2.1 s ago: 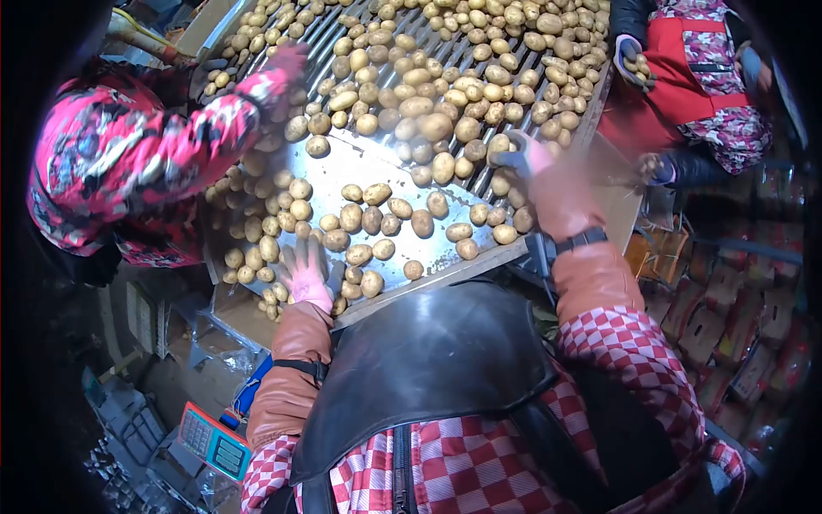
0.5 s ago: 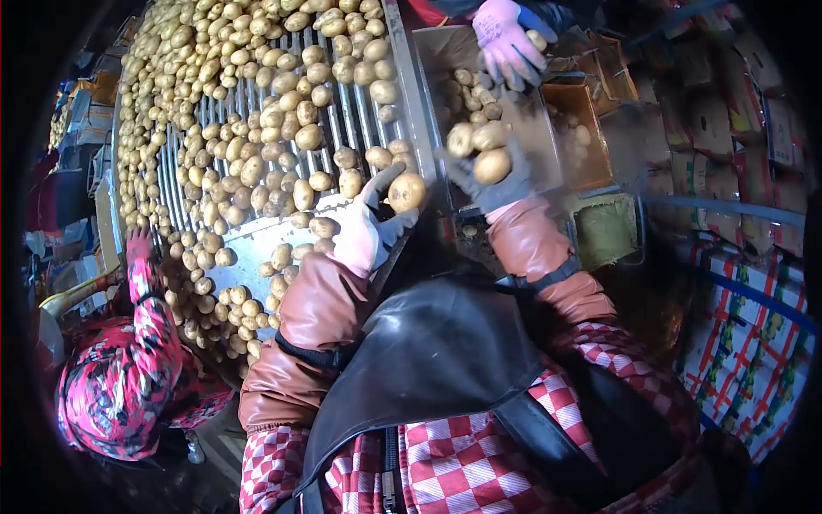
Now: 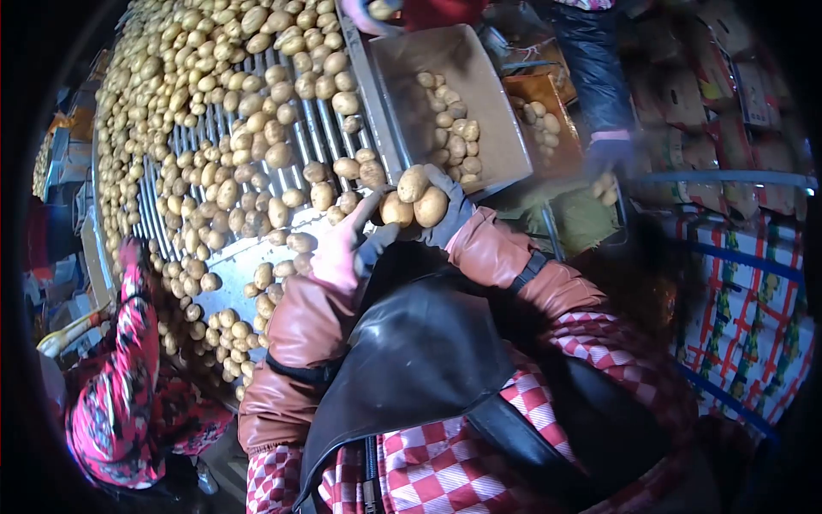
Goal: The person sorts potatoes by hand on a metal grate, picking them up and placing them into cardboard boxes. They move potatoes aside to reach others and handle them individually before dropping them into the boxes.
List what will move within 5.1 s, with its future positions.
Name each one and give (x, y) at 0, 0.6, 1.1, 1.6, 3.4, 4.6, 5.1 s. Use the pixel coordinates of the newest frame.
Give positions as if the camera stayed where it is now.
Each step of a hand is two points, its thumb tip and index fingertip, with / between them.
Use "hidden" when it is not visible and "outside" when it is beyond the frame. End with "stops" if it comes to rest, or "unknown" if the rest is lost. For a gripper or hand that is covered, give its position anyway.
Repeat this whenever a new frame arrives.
left hand: (390, 230)/(385, 191) (318, 317)/(307, 294) (305, 378)/(288, 369) (279, 396)/(268, 390) (205, 324)/(198, 311) (269, 319)/(266, 313) (277, 304)/(285, 308)
right hand: (439, 167)/(408, 174) (552, 130)/(541, 118) (316, 204)/(309, 177) (286, 298)/(272, 289) (259, 287)/(242, 275) (483, 88)/(471, 81) (439, 133)/(427, 134)

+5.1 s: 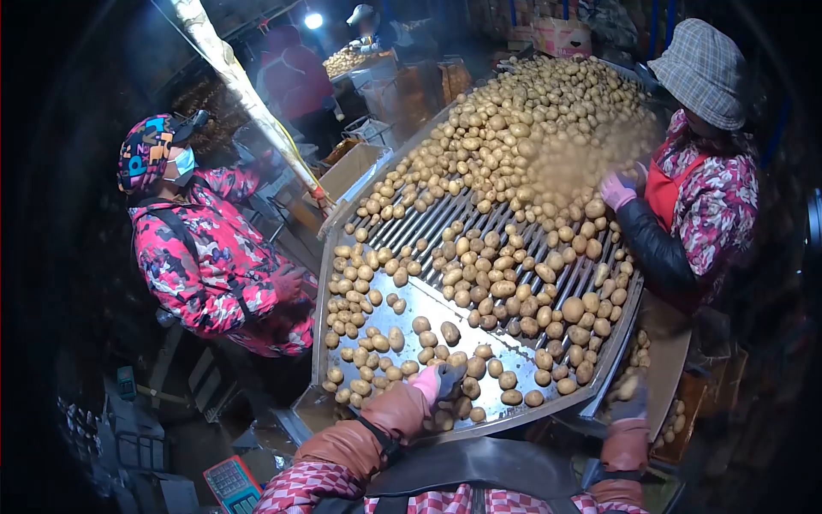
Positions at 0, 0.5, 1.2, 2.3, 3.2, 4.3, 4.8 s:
oval yellow potato: (456, 360) (497, 376) (493, 378) (480, 390) hidden hidden hidden
long pale potato: hidden (516, 397) (513, 391) (502, 401) (563, 402) (648, 393) hidden
left hand: (468, 371)/(460, 378) (505, 386)/(506, 364) (491, 396)/(495, 365) (485, 392)/(490, 383) (557, 397)/(556, 398) (402, 428)/(401, 415) (410, 411)/(403, 392)
right hand: (642, 377)/(634, 372) (519, 396)/(506, 376) (519, 371)/(498, 362) (513, 378)/(494, 377) (572, 400)/(560, 387) (640, 382)/(646, 370) (571, 366)/(566, 358)

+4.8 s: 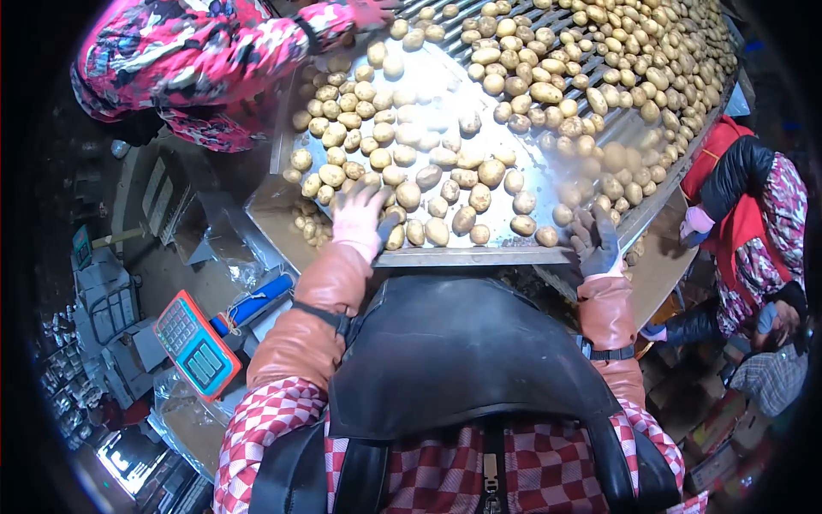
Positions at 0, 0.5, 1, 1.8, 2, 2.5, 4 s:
round yellow potato: hidden hidden (564, 193) (647, 271) hidden hidden hidden
left hand: (401, 215)/(396, 189) (409, 192)/(407, 177) (450, 151)/(438, 118) (451, 179)/(449, 142) (449, 179)/(446, 142) (453, 181)/(449, 144) (448, 196)/(452, 157)
right hand: (605, 219)/(597, 205) (498, 176)/(484, 161) (589, 191)/(563, 179) (652, 282)/(633, 257) (634, 249)/(612, 233) (602, 234)/(584, 221) (600, 236)/(582, 220)

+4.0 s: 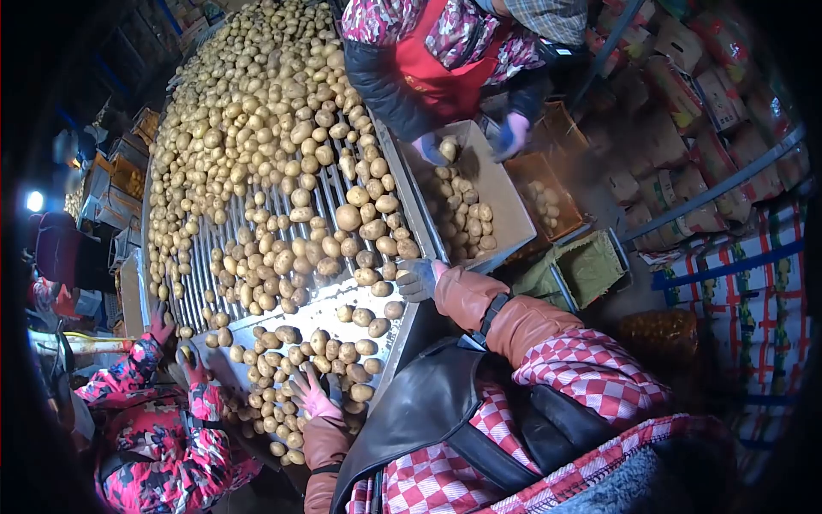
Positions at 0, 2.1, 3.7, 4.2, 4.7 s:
oblong yellow potato: hidden (455, 200) (591, 149) hidden hidden
left hand: (337, 378)/(310, 363) (347, 383)/(319, 369) (363, 382)/(330, 370) (346, 380)/(327, 375) (349, 382)/(327, 376)
right hand: (414, 259)/(400, 267) (456, 196)/(453, 198) (589, 160)/(590, 151) (556, 185)/(549, 192) (515, 194)/(507, 200)

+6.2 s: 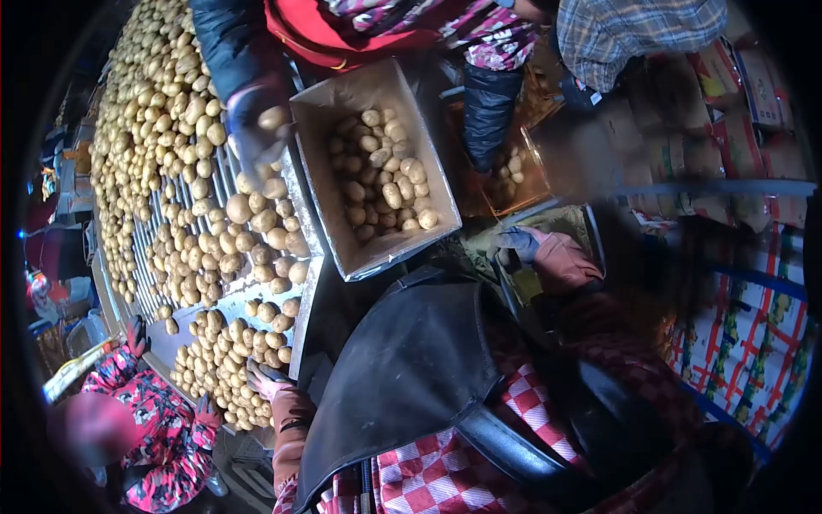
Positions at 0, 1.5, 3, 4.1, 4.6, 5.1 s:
right hand: (496, 240)/(494, 256) (446, 182)/(440, 190) (470, 70)/(465, 76) (520, 138)/(513, 142) (470, 168)/(469, 174) (552, 171)/(548, 174)

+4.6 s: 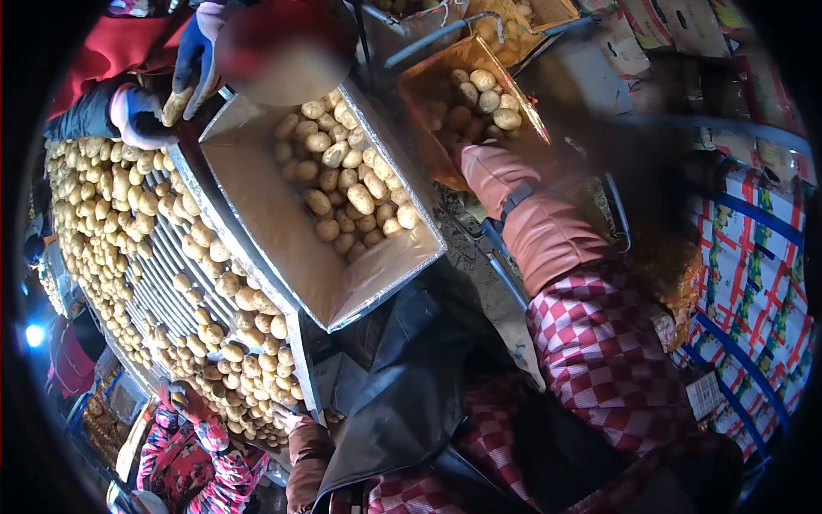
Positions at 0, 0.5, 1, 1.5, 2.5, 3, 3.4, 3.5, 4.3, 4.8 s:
left hand: (301, 399)/(281, 396) (299, 397)/(280, 394) (294, 408)/(274, 403) (295, 421)/(274, 411) (283, 408)/(266, 407) (248, 417)/(240, 420) (279, 420)/(259, 418) (288, 424)/(266, 424) (286, 427)/(268, 423) (284, 419)/(261, 411)
right hand: (450, 135)/(451, 142) (554, 125)/(550, 130) (519, 146)/(511, 135) (258, 314)/(256, 300) (257, 391)/(257, 383) (254, 381)/(255, 375) (250, 381)/(252, 378) (249, 383)/(251, 380) (250, 374)/(251, 371) (251, 382)/(255, 376)

